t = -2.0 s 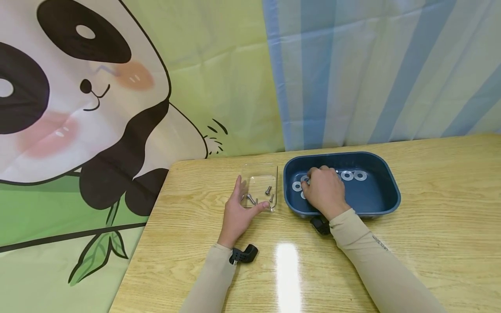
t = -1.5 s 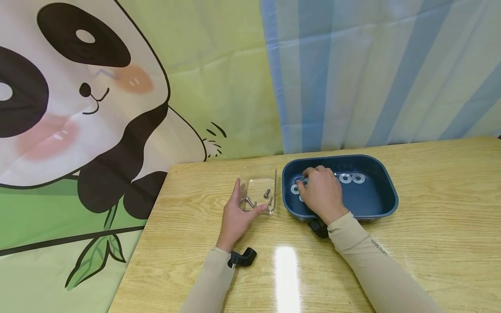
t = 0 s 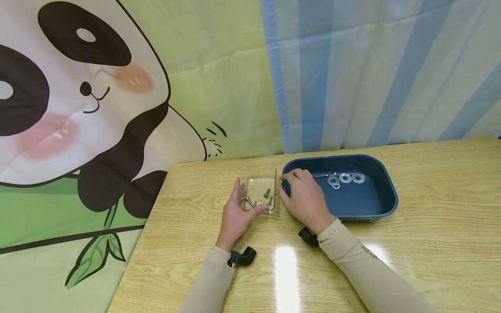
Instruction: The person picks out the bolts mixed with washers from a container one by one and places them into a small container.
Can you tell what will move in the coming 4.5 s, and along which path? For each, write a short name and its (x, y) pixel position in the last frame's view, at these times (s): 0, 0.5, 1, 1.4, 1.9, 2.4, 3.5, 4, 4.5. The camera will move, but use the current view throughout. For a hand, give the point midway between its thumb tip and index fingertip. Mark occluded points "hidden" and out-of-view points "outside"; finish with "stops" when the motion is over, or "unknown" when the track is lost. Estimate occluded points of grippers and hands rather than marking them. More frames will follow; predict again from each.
short silver bolt: (280, 183) (275, 189) (270, 194) (269, 194) (267, 195) (259, 194) stops
right hand: (277, 185) (271, 191) (268, 196) (266, 199) (266, 199) (266, 197) (282, 186) (293, 184) (299, 181)

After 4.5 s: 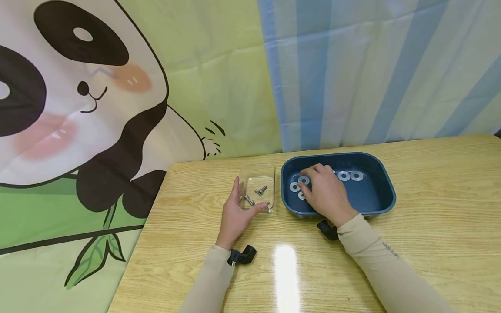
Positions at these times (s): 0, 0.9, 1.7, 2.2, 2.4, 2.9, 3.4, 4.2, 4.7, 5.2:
long silver bolt: hidden hidden hidden hidden hidden (317, 188) (316, 189) (315, 188) (312, 194) (308, 193)
right hand: (298, 179) (304, 180) (308, 182) (309, 185) (310, 185) (317, 186) (318, 189) (313, 189) (312, 194) (304, 195)

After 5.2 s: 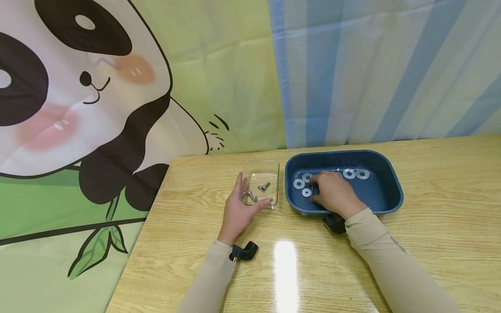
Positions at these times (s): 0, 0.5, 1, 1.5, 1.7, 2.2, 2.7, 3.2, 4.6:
long silver bolt: (312, 191) (312, 191) (310, 189) (307, 185) (304, 183) (294, 180) (287, 179) (278, 182) (267, 188)
right hand: (308, 193) (308, 194) (306, 192) (303, 189) (302, 186) (291, 183) (283, 182) (273, 184) (266, 190)

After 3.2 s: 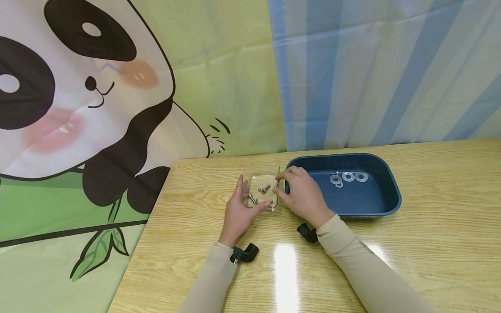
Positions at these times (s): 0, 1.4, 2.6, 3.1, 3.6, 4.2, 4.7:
long silver bolt: (278, 184) (267, 190) (266, 197) stops
right hand: (273, 186) (267, 192) (296, 182) (305, 178) (312, 176) (316, 176) (317, 180)

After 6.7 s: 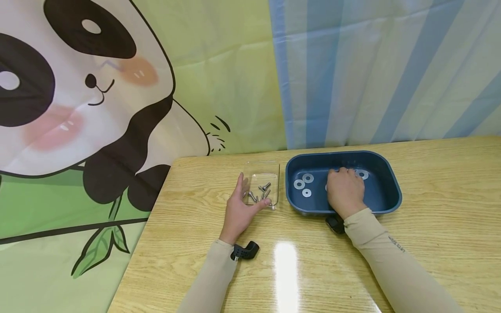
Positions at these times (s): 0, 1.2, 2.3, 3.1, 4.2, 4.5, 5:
silver bolt: hidden hidden (320, 177) (315, 177) (294, 177) (287, 179) (279, 181)
right hand: (332, 181) (330, 181) (319, 178) (312, 177) (289, 179) (283, 181) (275, 183)

